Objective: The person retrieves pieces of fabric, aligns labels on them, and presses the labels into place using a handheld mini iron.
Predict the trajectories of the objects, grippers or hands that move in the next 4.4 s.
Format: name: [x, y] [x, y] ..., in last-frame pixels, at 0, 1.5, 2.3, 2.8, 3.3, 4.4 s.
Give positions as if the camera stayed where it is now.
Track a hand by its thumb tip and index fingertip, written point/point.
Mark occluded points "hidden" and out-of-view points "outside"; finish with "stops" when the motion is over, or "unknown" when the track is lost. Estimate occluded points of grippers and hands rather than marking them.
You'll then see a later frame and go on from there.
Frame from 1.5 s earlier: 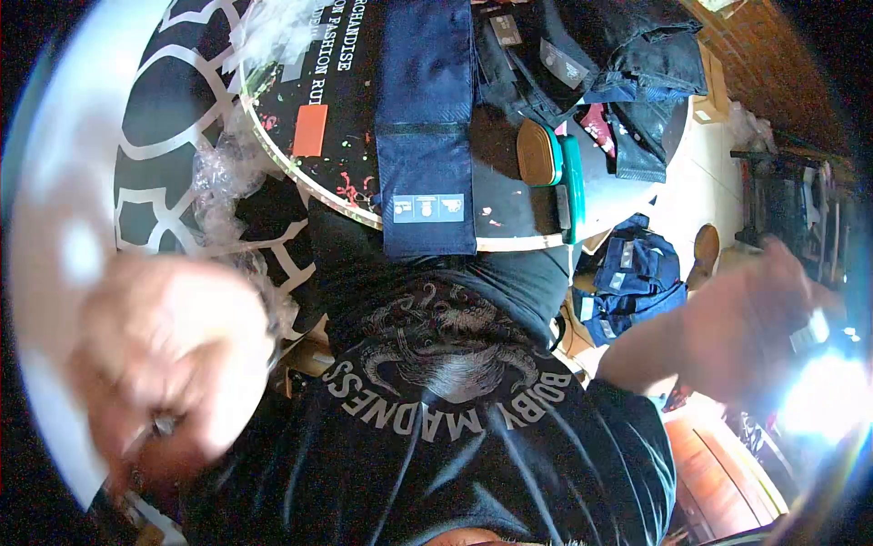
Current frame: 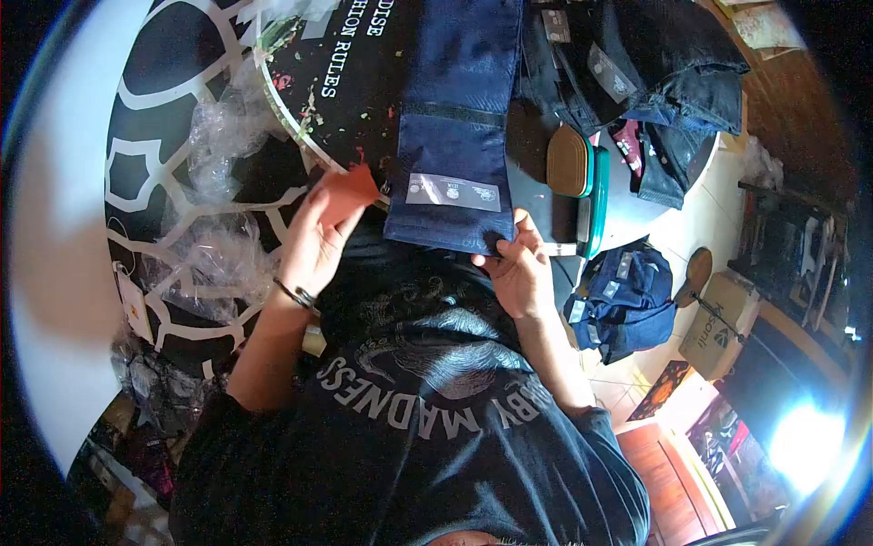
navy fabric strip with label: [457, 120] [458, 103] [462, 105] [449, 103] [448, 112] [439, 89]
teal mini iron: [582, 180] [582, 180] [582, 180] [582, 174] [579, 181] [442, 203]
left hand: [317, 191]/[331, 173] [415, 197]/[425, 194] [414, 190]/[435, 196] [419, 199]/[433, 199] [409, 185]/[432, 192] [415, 181]/[430, 193]
right hand: [502, 242]/[510, 216] [485, 245]/[501, 211] [480, 245]/[499, 212] [574, 222]/[615, 200] [575, 216]/[605, 202] [451, 231]/[476, 193]

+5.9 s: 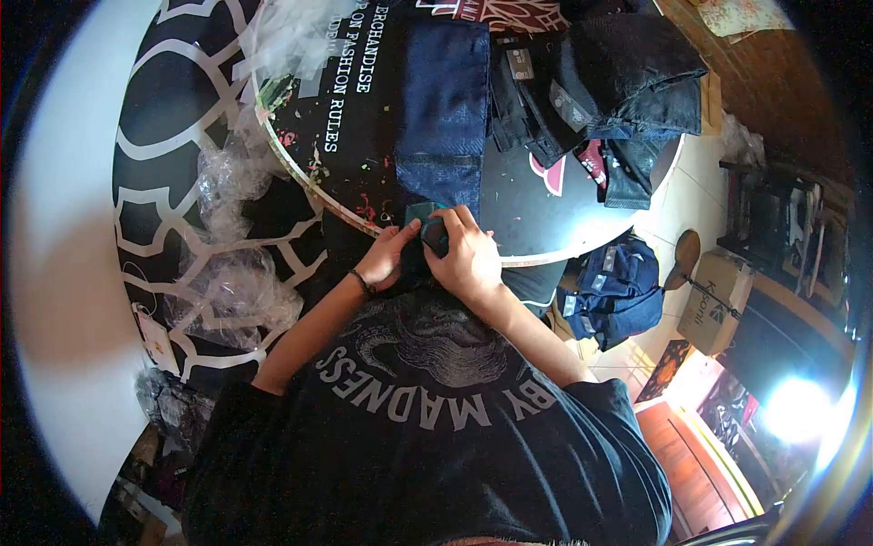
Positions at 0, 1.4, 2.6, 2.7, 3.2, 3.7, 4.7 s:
navy fabric strip with label: [443, 136] [440, 145] [441, 150] [438, 151] [441, 170] [441, 164] [441, 155]
teal mini iron: [431, 232] [428, 229] [436, 231] [472, 227] [506, 242] [457, 237] [452, 233]
left hand: [417, 221]/[428, 235] [415, 219]/[429, 230] [410, 215]/[427, 227] [407, 219]/[430, 224] [411, 238]/[435, 231] [406, 240]/[429, 234] [419, 236]/[435, 234]
right hand: [430, 243]/[440, 219] [428, 240]/[435, 216] [435, 241]/[448, 216] [470, 236]/[485, 216] [501, 252]/[513, 235] [459, 245]/[471, 223] [455, 244]/[465, 219]

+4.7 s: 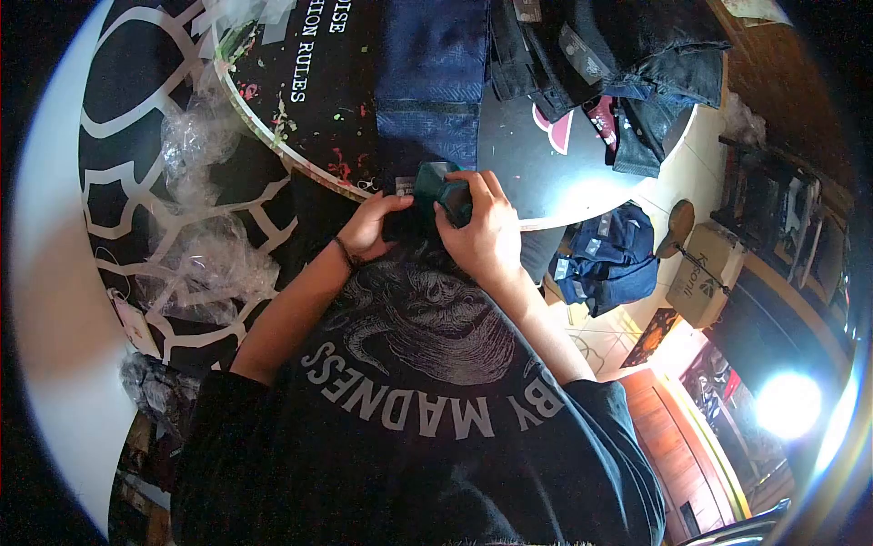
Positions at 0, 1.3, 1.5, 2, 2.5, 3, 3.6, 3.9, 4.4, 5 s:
teal mini iron: [442, 194] [445, 193] [445, 193] [445, 196] [445, 196] [446, 195] [530, 189] [513, 198] hidden hidden
left hand: [402, 196]/[421, 194] [395, 196]/[415, 196] [395, 196]/[416, 196] [396, 195]/[419, 198] [393, 195]/[415, 196] [397, 196]/[421, 195] [378, 191]/[424, 176] [368, 173]/[423, 176] [514, 182]/[514, 155] [594, 223]/[586, 219]

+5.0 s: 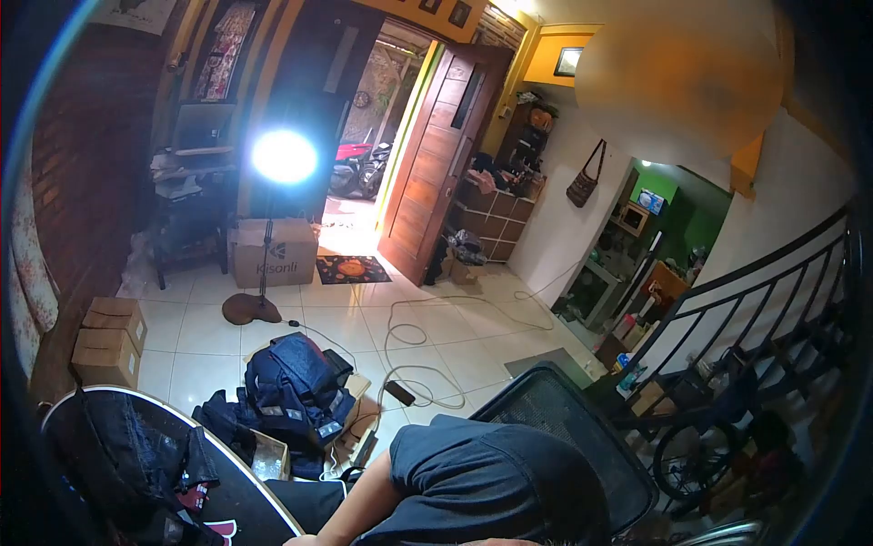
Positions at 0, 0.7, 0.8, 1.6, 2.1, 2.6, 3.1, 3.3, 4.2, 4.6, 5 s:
left hand: [253, 507]/[259, 494] [234, 536]/[248, 513] [235, 545]/[248, 521] unknown

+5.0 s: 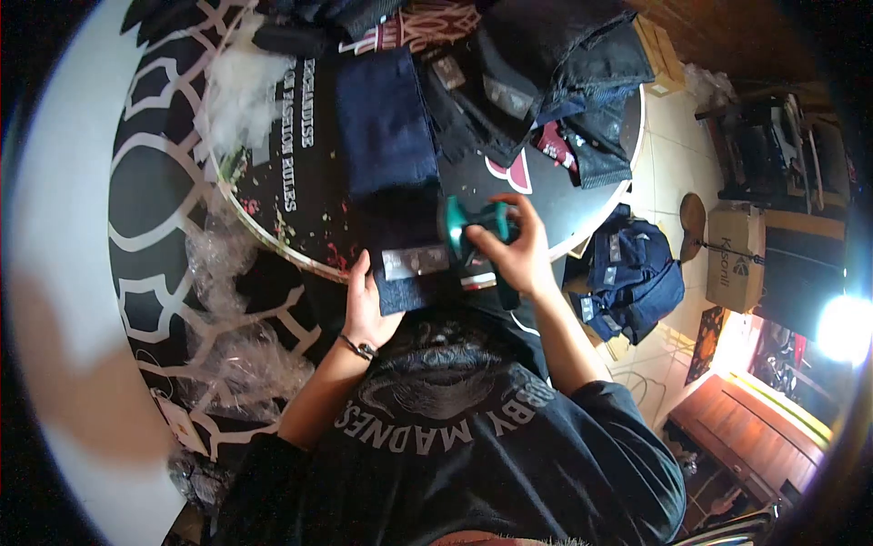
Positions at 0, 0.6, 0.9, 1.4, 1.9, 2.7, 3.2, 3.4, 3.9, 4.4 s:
navy fabric strip with label: [393, 180] [398, 176] [398, 176] [372, 168] [358, 137] [551, 18] stops
teal mini iron: [477, 229] [523, 199] [527, 208] stops
small orange pad: hidden [310, 275] [300, 207] stops
left hand: [359, 251]/[404, 247] [308, 277]/[286, 254] [312, 166]/[302, 129] [364, 76]/[344, 63] [374, 91]/[333, 27] outside outside/[654, 479] [549, 516]/[637, 434] [576, 428]/[624, 324] [539, 288]/[519, 203]
right hand: [473, 234]/[495, 203] [532, 183]/[548, 170] [562, 194]/[581, 176] [572, 234]/[585, 213] [462, 192]/[468, 123] [765, 98]/[755, 71] unknown

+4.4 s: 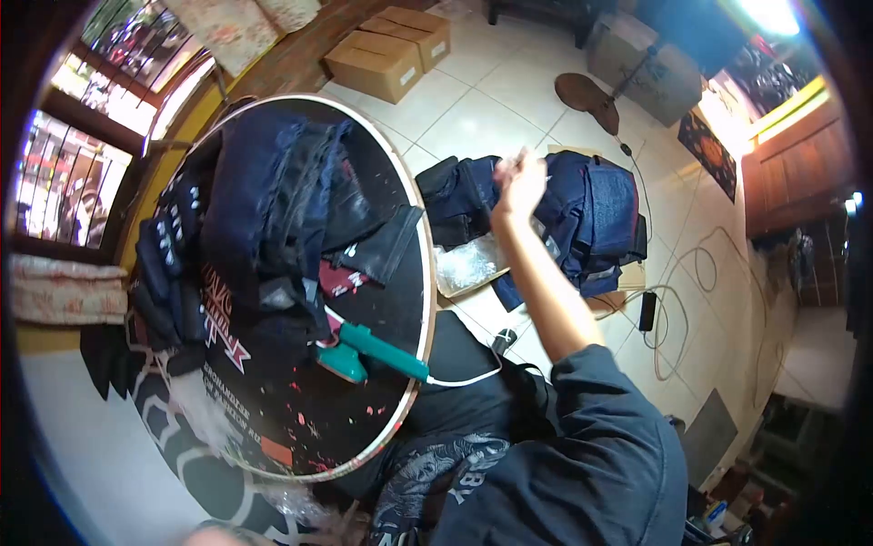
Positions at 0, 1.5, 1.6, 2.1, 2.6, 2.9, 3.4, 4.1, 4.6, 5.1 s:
navy patterned fabric piece: [457, 198] [446, 199] [444, 197] [454, 213] [451, 205] [451, 202] [446, 176] outside outside outside
left hand: [325, 468]/[275, 430] [347, 411]/[309, 408] [346, 412]/[308, 410] [347, 424]/[312, 418] unknown
right hand: [530, 159]/[520, 158] [455, 240]/[457, 242] [456, 244]/[454, 246] [475, 264]/[486, 260] [450, 244]/[458, 246] [445, 235]/[450, 243] [481, 186]/[475, 185] outside/[249, 510] unknown

